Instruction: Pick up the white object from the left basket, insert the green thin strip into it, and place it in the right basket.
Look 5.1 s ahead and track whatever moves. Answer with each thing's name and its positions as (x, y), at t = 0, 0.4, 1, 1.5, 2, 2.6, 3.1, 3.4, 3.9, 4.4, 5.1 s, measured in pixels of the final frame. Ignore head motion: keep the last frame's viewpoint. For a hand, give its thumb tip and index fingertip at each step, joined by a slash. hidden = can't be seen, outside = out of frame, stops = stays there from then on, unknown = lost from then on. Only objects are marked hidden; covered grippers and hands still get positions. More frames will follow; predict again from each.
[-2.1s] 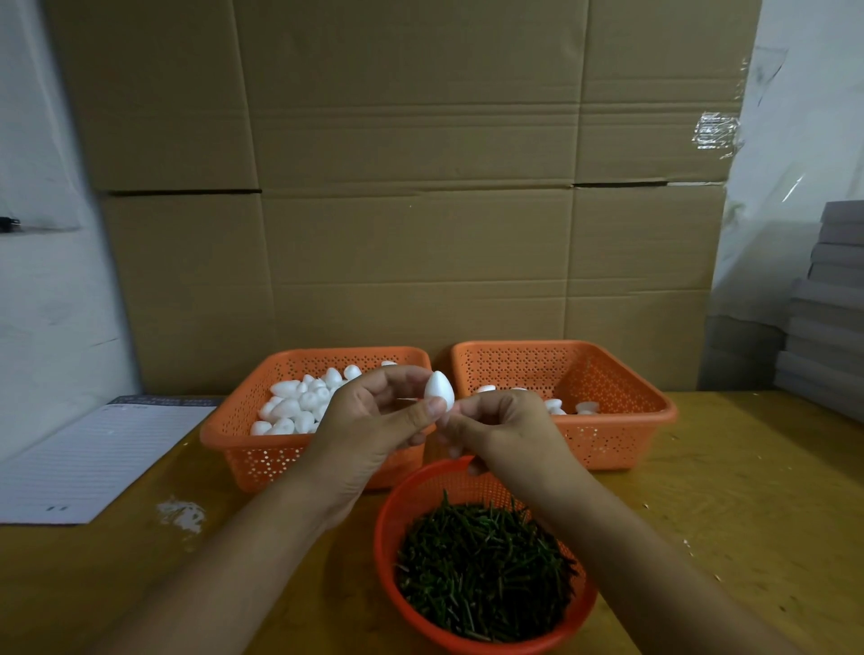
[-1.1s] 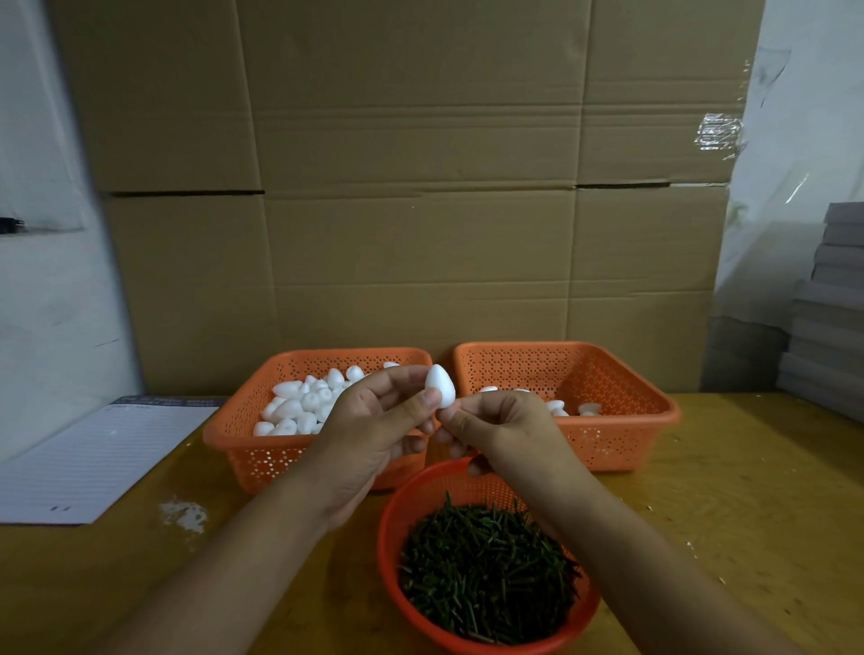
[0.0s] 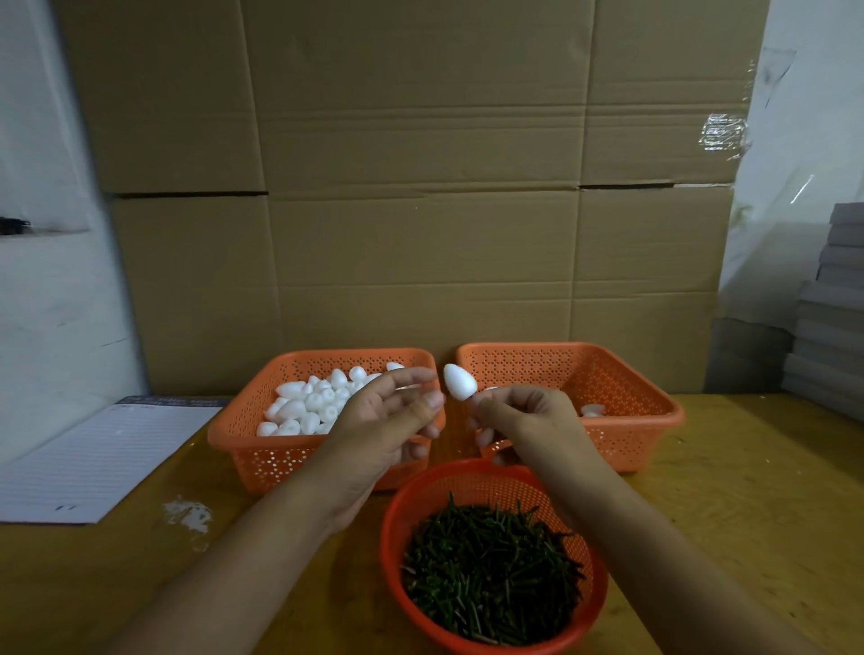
white foam egg: (459, 382) (545, 391) hidden hidden hidden hidden hidden hidden hidden hidden hidden
white foam egg: hidden hidden hidden hidden hidden hidden (312, 387) (341, 376) (332, 370) (392, 373) (445, 392)
thin green stem: (475, 398) (553, 400) hidden hidden hidden hidden hidden hidden hidden hidden hidden
left hand: (441, 397)/(442, 375) (339, 386)/(339, 411) (335, 403)/(316, 447) (316, 410)/(303, 452) (349, 390)/(331, 381) (322, 432)/(324, 409) (325, 391)/(317, 412) (364, 370)/(336, 402) (348, 365)/(336, 393) (415, 379)/(412, 378) (464, 405)/(466, 381)
right hand: (475, 399)/(467, 416) (556, 399)/(550, 426) (558, 401)/(552, 426) (563, 399)/(552, 431) (571, 398)/(552, 426) (577, 402)/(554, 424) (576, 400)/(551, 420) (575, 401)/(552, 422) (571, 404)/(548, 420) (450, 510)/(440, 499) (476, 536)/(448, 516)

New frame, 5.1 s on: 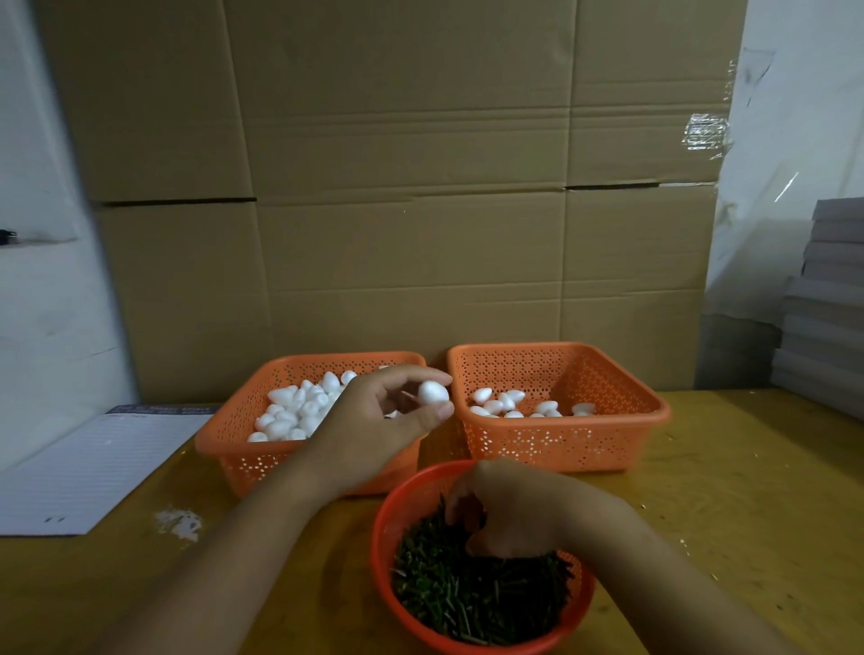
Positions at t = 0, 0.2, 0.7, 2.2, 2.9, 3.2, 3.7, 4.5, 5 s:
white foam egg: (432, 394) (429, 387) (419, 387) (409, 379) (410, 381) (409, 381) (411, 382) (428, 391) (434, 394)
left hand: (451, 407)/(453, 382) (428, 372)/(440, 380) (416, 365)/(437, 382) (417, 367)/(431, 367) (410, 371)/(426, 376) (409, 369)/(425, 375) (412, 374)/(426, 374) (433, 402)/(440, 377) (441, 406)/(442, 379)
right hand: (467, 537)/(439, 518) (466, 537)/(438, 517) (466, 536)/(438, 514) (470, 532)/(437, 515) (443, 478)/(473, 507) (442, 480)/(476, 504) (439, 452)/(438, 474) (477, 376)/(467, 375) (464, 388)/(459, 385)

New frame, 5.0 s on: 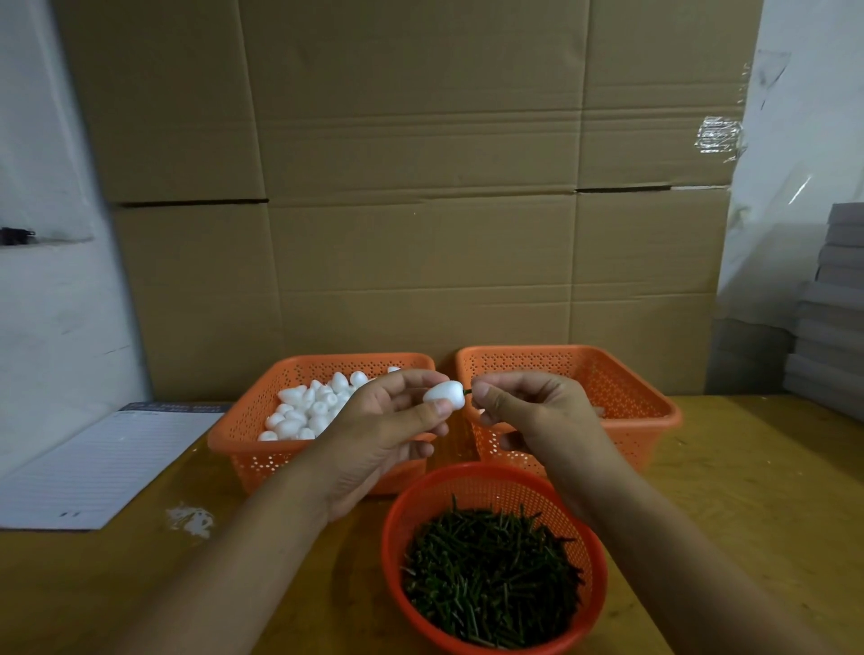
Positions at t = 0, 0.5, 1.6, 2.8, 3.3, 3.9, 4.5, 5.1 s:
white foam egg: (445, 396) (443, 397) (451, 382) (448, 379) (448, 385) (442, 377) (437, 378) (472, 366)
thin green stem: (468, 392) (466, 395) hidden hidden hidden (458, 395) (453, 394) (488, 382)
left hand: (452, 408)/(453, 381) (449, 410)/(453, 386) (443, 393)/(441, 367) (444, 387)/(451, 365) (453, 401)/(454, 370) (439, 383)/(438, 362) (436, 379)/(437, 366) (389, 352)/(398, 349)
right hand: (475, 390)/(470, 387) (474, 391)/(467, 400) (454, 409)/(447, 424) (454, 404)/(446, 426) (454, 406)/(454, 431) (460, 398)/(454, 412) (457, 397)/(452, 413) (494, 385)/(482, 405)

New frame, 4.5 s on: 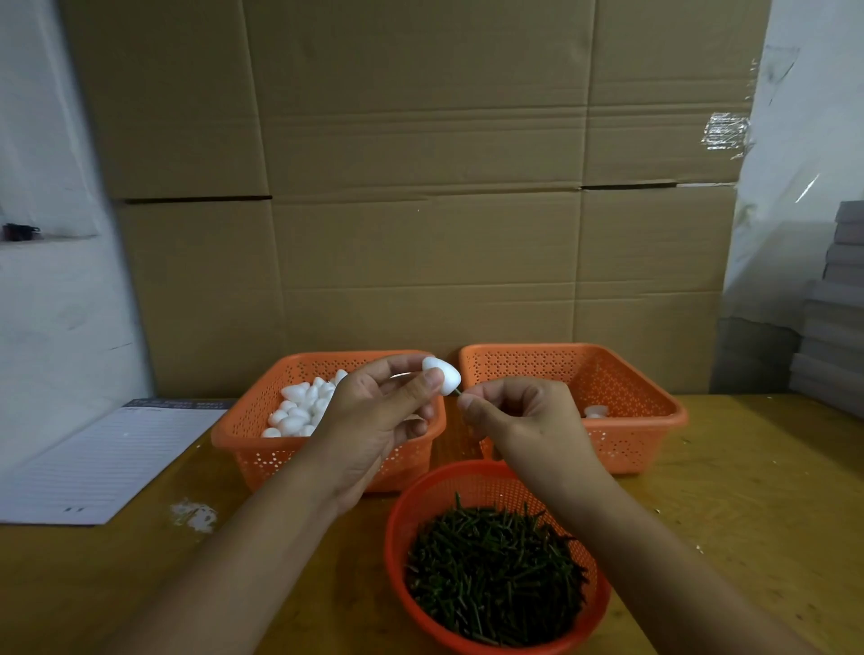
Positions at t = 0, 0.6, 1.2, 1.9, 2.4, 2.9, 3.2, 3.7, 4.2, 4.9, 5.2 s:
white foam egg: (441, 375) (477, 363) (565, 386) hidden hidden hidden hidden hidden hidden hidden hidden
white foam egg: hidden hidden hidden hidden hidden hidden hidden hidden hidden (379, 346) (425, 344)
thin green stem: (458, 392) (493, 379) (572, 394) hidden hidden hidden hidden hidden hidden hidden hidden
left hand: (440, 376)/(442, 363) (393, 349)/(402, 347) (315, 391)/(306, 416) (340, 399)/(328, 421) (342, 402)/(327, 440) (346, 408)/(316, 452) (356, 416)/(305, 447) (383, 432)/(346, 455) (378, 406)/(335, 447) (384, 360)/(387, 314) (434, 369)/(440, 307)
right hand: (462, 394)/(456, 410) (498, 383)/(487, 402) (571, 397)/(562, 415) (567, 396)/(553, 386) (534, 399)/(519, 394) stops

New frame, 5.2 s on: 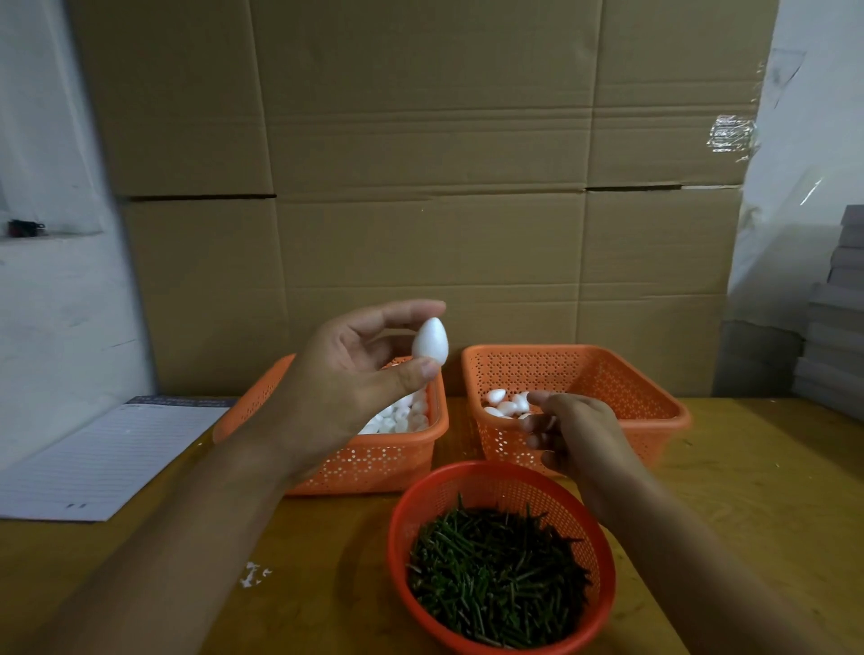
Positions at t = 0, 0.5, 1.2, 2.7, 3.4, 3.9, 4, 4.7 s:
white foam egg: (431, 343) (430, 336) (437, 345) (419, 330) (421, 349) (425, 341) (425, 341) (418, 337)
left hand: (439, 369)/(445, 307) (431, 318)/(453, 316) (446, 365)/(444, 318) (409, 321)/(447, 291) (446, 397)/(443, 330) (444, 350)/(452, 324) (441, 349)/(453, 324) (434, 347)/(443, 322)
right hand: (539, 400)/(521, 394) (539, 401)/(522, 393) (536, 400)/(520, 396) (509, 410)/(497, 419) (461, 529)/(449, 496) (476, 513)/(458, 517) (471, 503)/(459, 505) (473, 412)/(447, 408)

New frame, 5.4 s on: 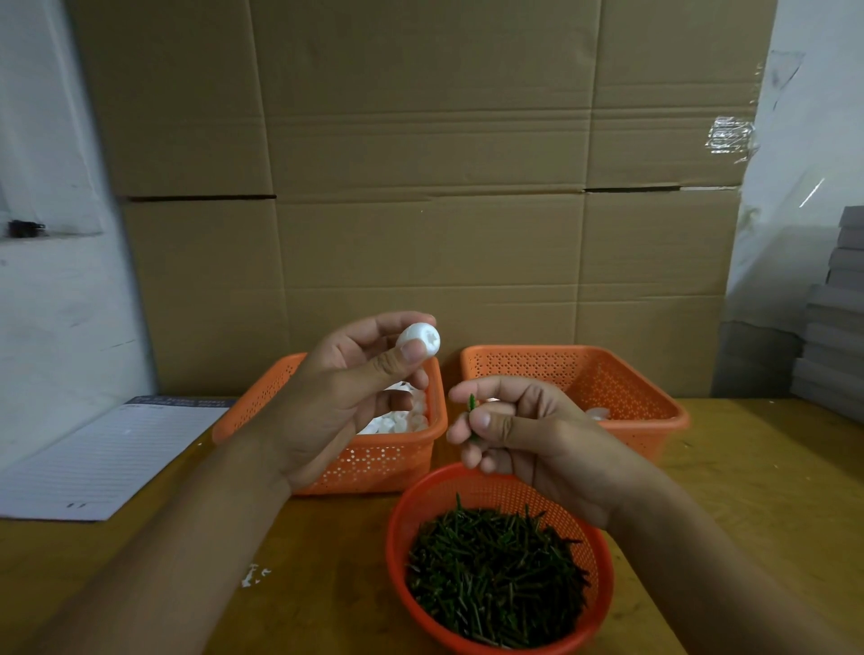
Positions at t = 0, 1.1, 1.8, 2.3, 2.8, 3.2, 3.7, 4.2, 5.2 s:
white foam egg: (419, 340) (420, 348) (423, 356) (416, 344) (431, 358) (435, 365) (436, 361) (444, 354) (445, 356)
thin green stem: (473, 412) (463, 389) (459, 398) (456, 363) (455, 373) (457, 380) (455, 376) (452, 380) (450, 383)
left hand: (433, 349)/(445, 325) (431, 370)/(435, 330) (437, 384)/(441, 334) (428, 358)/(419, 328) (442, 379)/(439, 340) (455, 393)/(448, 347) (459, 386)/(451, 346) (444, 369)/(443, 330) (439, 358)/(449, 340)
right hand: (469, 416)/(446, 401) (473, 397)/(465, 389) (471, 409)/(454, 392) (476, 370)/(462, 380) (468, 377)/(457, 391) (460, 380)/(455, 399) (462, 379)/(451, 396) (455, 389)/(446, 398) (456, 386)/(443, 402)

